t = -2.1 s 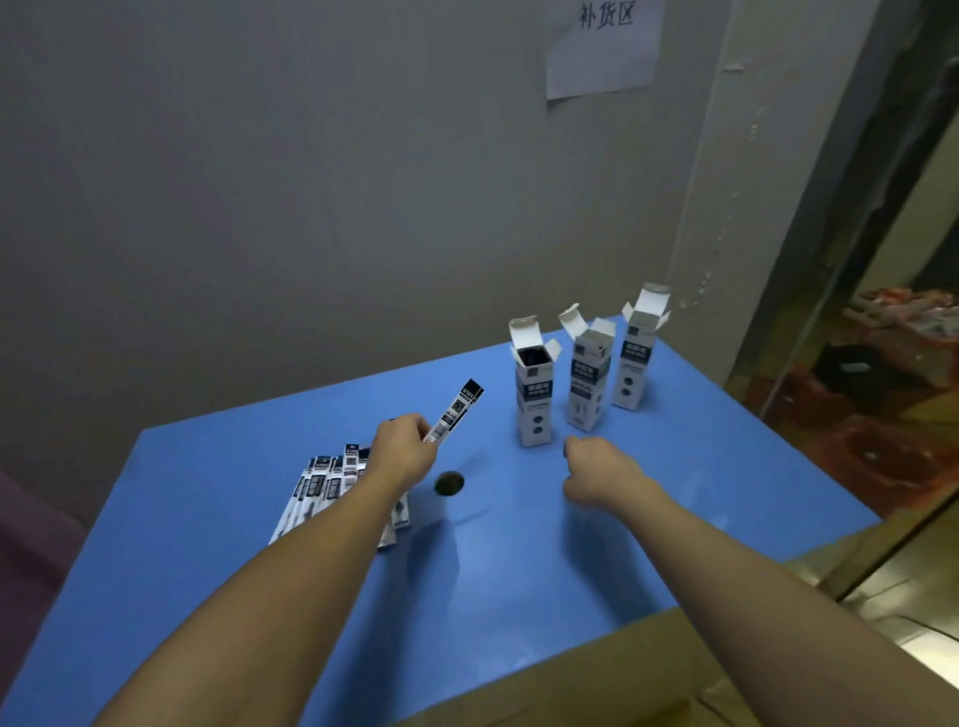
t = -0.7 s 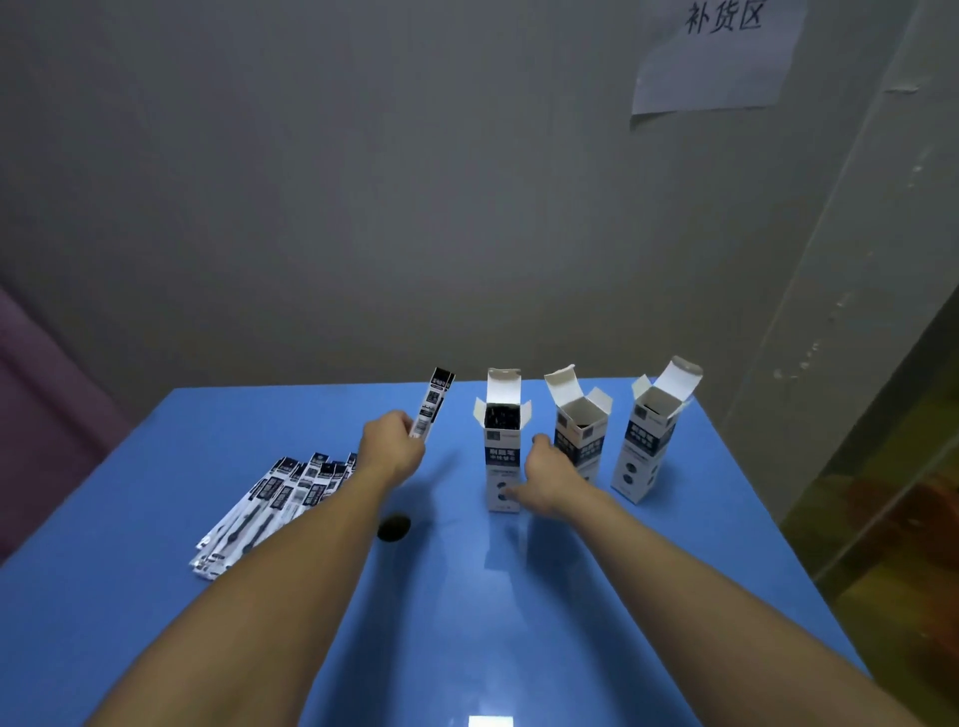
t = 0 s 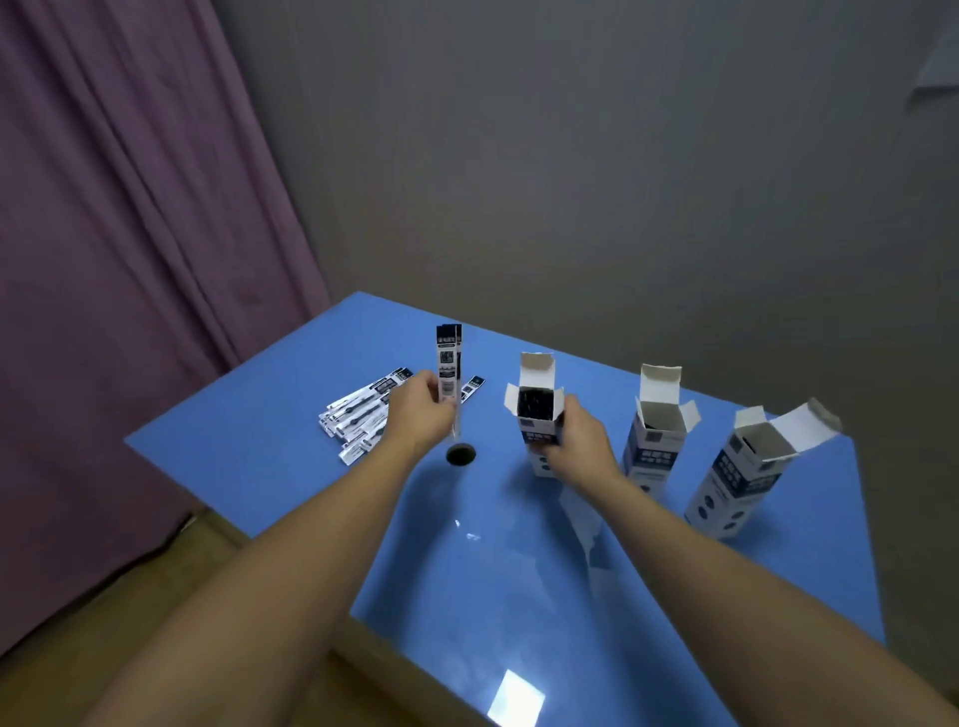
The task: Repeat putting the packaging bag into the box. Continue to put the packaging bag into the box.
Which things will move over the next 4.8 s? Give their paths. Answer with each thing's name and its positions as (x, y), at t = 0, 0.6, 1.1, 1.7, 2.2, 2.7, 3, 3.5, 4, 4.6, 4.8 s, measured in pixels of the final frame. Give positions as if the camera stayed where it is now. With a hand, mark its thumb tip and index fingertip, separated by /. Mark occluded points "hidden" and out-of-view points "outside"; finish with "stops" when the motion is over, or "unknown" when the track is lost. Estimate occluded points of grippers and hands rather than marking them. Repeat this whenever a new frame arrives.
white and navy carton: (539, 427) (508, 404) (500, 401) (490, 407) (486, 413) (486, 424) (482, 425) (485, 429) (496, 437) (552, 438) (551, 437)
black and white pen refill packets: (450, 378) (442, 306) (469, 329) (476, 358) (483, 366) (480, 379) (468, 389) (473, 401) hidden hidden hidden
left hand: (448, 400)/(449, 395) (453, 342)/(458, 326) (479, 354)/(479, 337) (471, 368)/(465, 378) (477, 375)/(468, 375) (472, 378)/(485, 369) (469, 392)/(480, 376) (466, 386)/(478, 367) (473, 402)/(475, 405) (424, 420)/(438, 404) (394, 445)/(406, 427)
right hand: (534, 439)/(551, 416) (517, 430)/(510, 402) (512, 425)/(502, 396) (496, 425)/(490, 401) (495, 428)/(488, 408) (486, 439)/(488, 413) (483, 442)/(482, 411) (484, 447)/(484, 414) (496, 453)/(500, 421) (539, 448)/(568, 423) (541, 447)/(567, 424)

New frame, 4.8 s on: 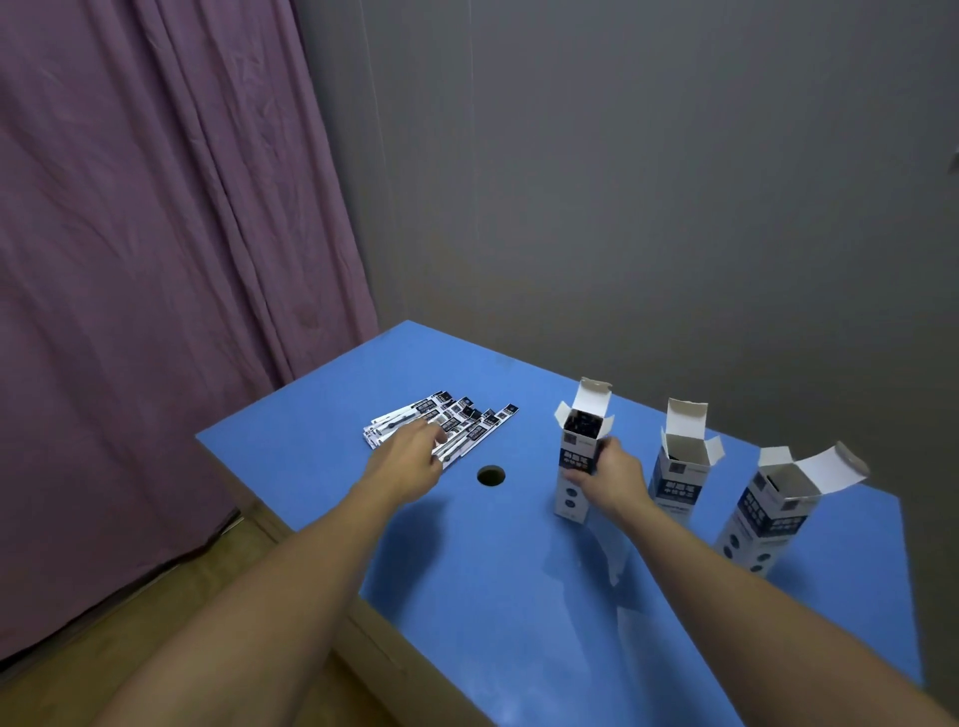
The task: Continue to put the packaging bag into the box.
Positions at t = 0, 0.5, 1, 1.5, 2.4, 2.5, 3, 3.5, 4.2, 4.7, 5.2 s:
black and white pen refill packets: hidden hidden hidden hidden hidden hidden hidden (400, 393) (383, 367) (408, 395) (446, 442)
left hand: (430, 456)/(442, 441) (398, 489)/(403, 473) (290, 496)/(297, 475) (232, 488)/(248, 469) (340, 369)/(350, 363) (348, 368)/(358, 363) (406, 415)/(401, 405) (381, 402)/(386, 402) (373, 371)/(376, 371) (393, 402)/(392, 402) (434, 446)/(434, 448)
right hand: (567, 471)/(593, 452) (555, 515)/(559, 512) (431, 518)/(427, 523) (349, 482)/(355, 477) (415, 354)/(422, 346) (422, 353)/(429, 345) (440, 366)/(447, 358) (440, 370)/(446, 362) (428, 406)/(440, 402) (445, 489)/(461, 488) (531, 581)/(554, 574)

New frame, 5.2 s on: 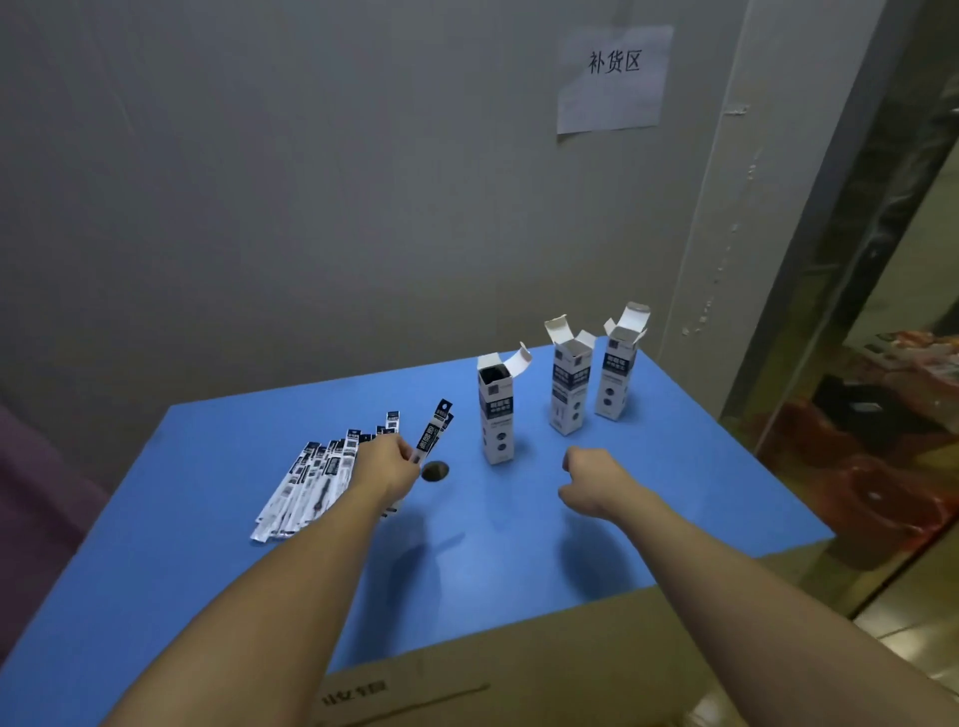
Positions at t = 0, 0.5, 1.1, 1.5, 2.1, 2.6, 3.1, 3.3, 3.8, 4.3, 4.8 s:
white and navy carton: (498, 412) (498, 412) (498, 412) (487, 405) (473, 375) (470, 372) (473, 371) (473, 370) (475, 374) (478, 379) (479, 385)
black and white pen refill packets: (420, 451) (450, 438) (420, 395) (406, 378) (449, 296) (455, 300) (457, 291) (470, 303) (486, 315) (485, 335) (474, 352)
left hand: (409, 463)/(411, 465) (439, 455)/(444, 454) (419, 410)/(418, 405) (410, 398)/(403, 384) (461, 323)/(458, 300) (467, 317)/(464, 302) (464, 307)/(468, 291) (472, 322)/(479, 301) (479, 312)/(480, 320) (487, 334)/(487, 326) (471, 357)/(473, 350)
right hand: (570, 486)/(572, 473) (593, 471)/(592, 456) (492, 424)/(522, 397) (475, 402)/(497, 385) (480, 384)/(476, 367) (480, 375)/(475, 363) (482, 372)/(480, 360) (481, 372)/(480, 361) (483, 374)/(478, 360) (484, 382)/(477, 365) (485, 389)/(479, 371)

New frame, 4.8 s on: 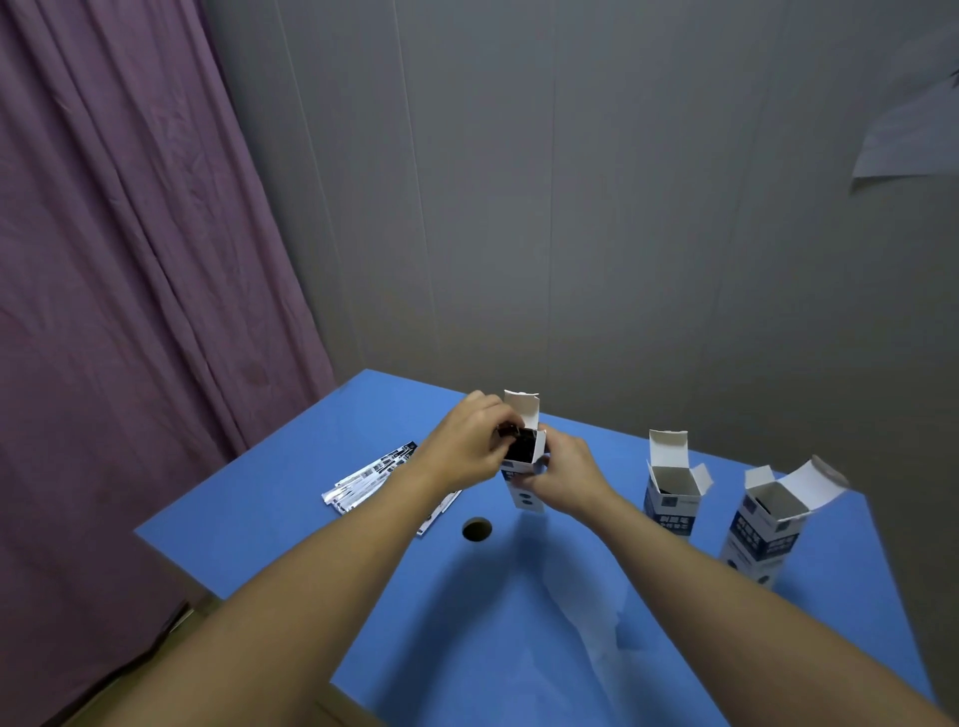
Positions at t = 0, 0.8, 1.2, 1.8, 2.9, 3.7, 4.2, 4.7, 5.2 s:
left hand: (506, 436)/(514, 429) (508, 438)/(514, 438) (501, 439)/(507, 436) (504, 435)/(514, 431) (520, 407)/(510, 399) (531, 459)/(534, 394) (536, 463)/(538, 400) (532, 464)/(531, 399) (531, 466)/(519, 400)
right hand: (516, 477)/(521, 454) (517, 486)/(522, 461) (517, 488)/(521, 464) (524, 486)/(525, 458) (531, 466)/(536, 433) (562, 402)/(537, 402) (555, 394)/(546, 371) (551, 395)/(542, 391) (543, 443)/(542, 416)

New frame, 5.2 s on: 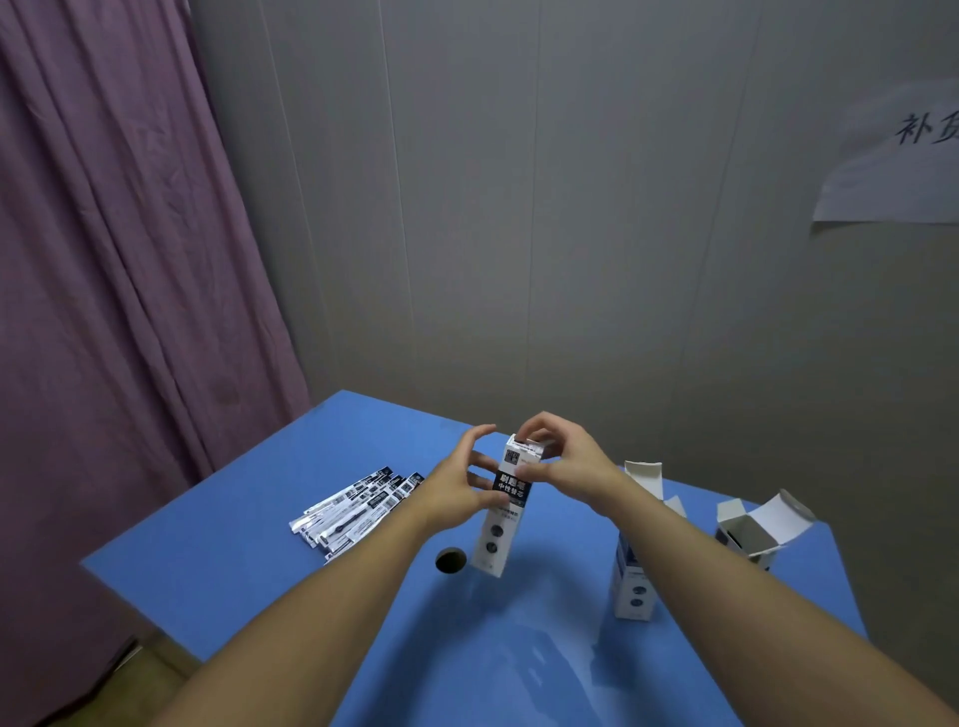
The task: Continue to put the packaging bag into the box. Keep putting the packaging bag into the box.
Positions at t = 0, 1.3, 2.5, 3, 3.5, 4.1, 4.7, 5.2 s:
white and navy carton: (506, 505) (527, 498) stops
black and white pen refill packets: hidden hidden hidden hidden (358, 504) (365, 500) (344, 490) (324, 469)
left hand: (508, 497)/(497, 428) (325, 565)/(319, 538) (166, 579)/(171, 571) (282, 491)/(293, 484) (348, 505)/(352, 505) (361, 507)/(360, 501) (340, 497)/(343, 487) (316, 474)/(317, 474)
right hand: (520, 474)/(520, 446) (469, 533)/(465, 505) (307, 553)/(319, 533) (349, 501)/(357, 491) (401, 517)/(413, 502) (402, 501)/(415, 485) (400, 504)/(411, 488) (372, 511)/(385, 500)

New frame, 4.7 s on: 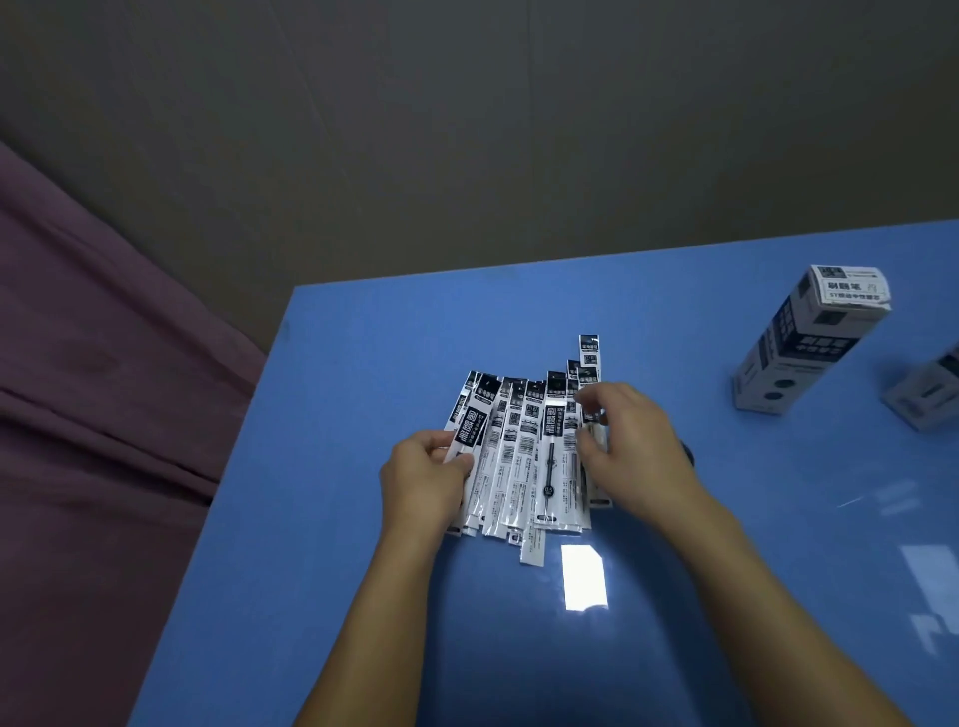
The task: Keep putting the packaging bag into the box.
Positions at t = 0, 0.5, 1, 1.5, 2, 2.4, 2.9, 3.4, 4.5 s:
white and navy carton: (932, 390) (932, 390) (932, 390) (932, 390) (932, 390) (932, 390) (932, 390) (958, 357) outside
black and white pen refill packets: (466, 442) (436, 434) (549, 473) (804, 554) outside outside outside outside outside
left hand: (465, 453)/(457, 437) (424, 446)/(429, 447) (540, 488)/(540, 487) (799, 569)/(796, 570) outside outside outside outside outside
right hand: (583, 427)/(578, 396) (557, 459)/(554, 432) (667, 554)/(677, 502) outside outside outside outside outside outside

